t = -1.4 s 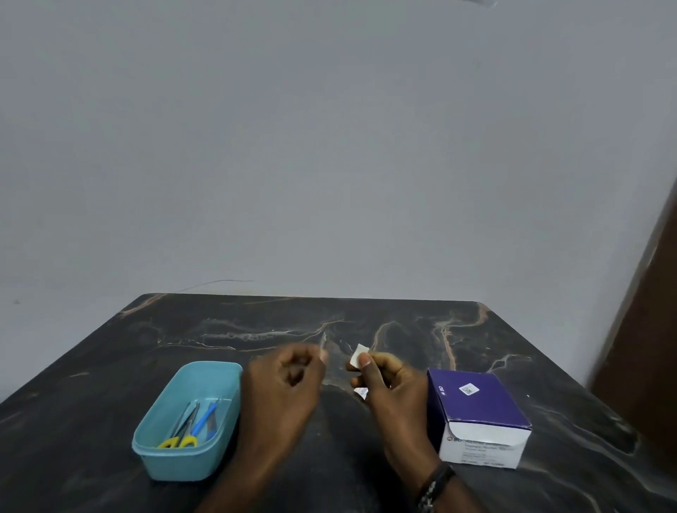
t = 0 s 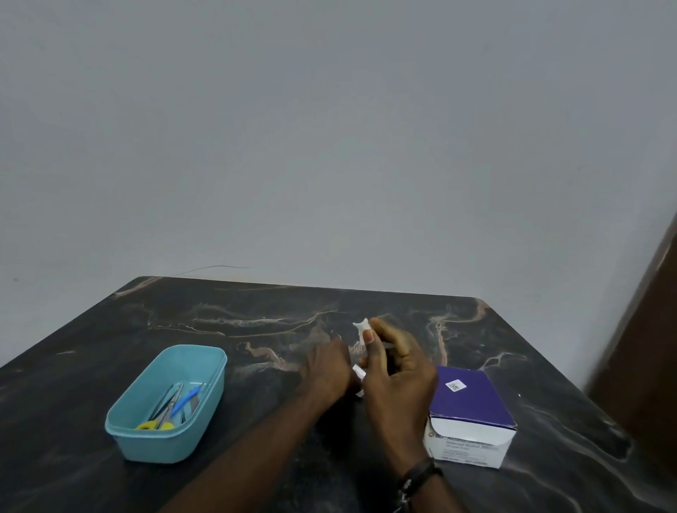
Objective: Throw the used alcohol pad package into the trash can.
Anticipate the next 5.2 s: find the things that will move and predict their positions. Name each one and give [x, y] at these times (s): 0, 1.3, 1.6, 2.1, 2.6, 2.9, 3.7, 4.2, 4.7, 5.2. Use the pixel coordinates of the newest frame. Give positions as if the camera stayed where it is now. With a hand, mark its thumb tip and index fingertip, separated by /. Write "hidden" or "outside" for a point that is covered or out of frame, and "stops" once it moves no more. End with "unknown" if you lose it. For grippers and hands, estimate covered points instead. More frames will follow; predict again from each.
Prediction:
white printed alcohol pad package: [359, 372] [326, 357] [329, 365] [329, 365] [330, 358] [331, 362] [321, 362] [331, 364] [324, 369] [330, 360]
left hand: [351, 363]/[343, 371] [328, 352]/[332, 348] [331, 351]/[340, 357] [329, 364]/[331, 357] [328, 361]/[333, 351] [325, 366]/[340, 359] [323, 355]/[327, 341] [331, 364]/[334, 357] [323, 364]/[324, 358] [328, 358]/[328, 354]
right hand: [370, 332]/[372, 317] [338, 363]/[341, 352] [340, 366]/[343, 354] [348, 355]/[356, 346] [343, 362]/[337, 355] [348, 360]/[339, 359] [333, 364]/[329, 351] [337, 366]/[337, 355] [339, 364]/[324, 362] [336, 362]/[341, 347]

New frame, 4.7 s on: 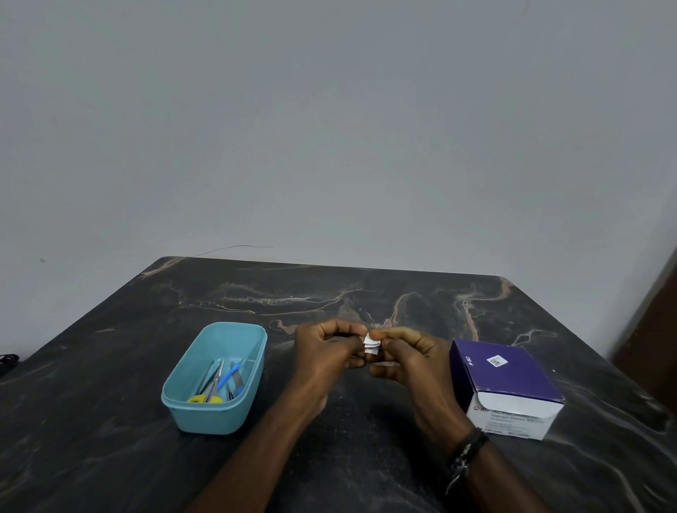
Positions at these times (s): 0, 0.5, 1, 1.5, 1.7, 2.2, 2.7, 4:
white printed alcohol pad package: [371, 345] [376, 336] [379, 340] [369, 339] [366, 326] [364, 296] [493, 325] outside
left hand: [365, 340]/[366, 334] [371, 334]/[370, 330] [373, 343]/[372, 338] [361, 341]/[362, 335] [358, 328]/[356, 322] [354, 305]/[361, 295] [476, 336]/[484, 326] outside
right hand: [382, 340]/[370, 338] [379, 338]/[383, 323] [380, 341]/[383, 333] [377, 345]/[377, 334] [373, 331]/[374, 319] [372, 304]/[369, 290] [512, 341]/[502, 324] outside

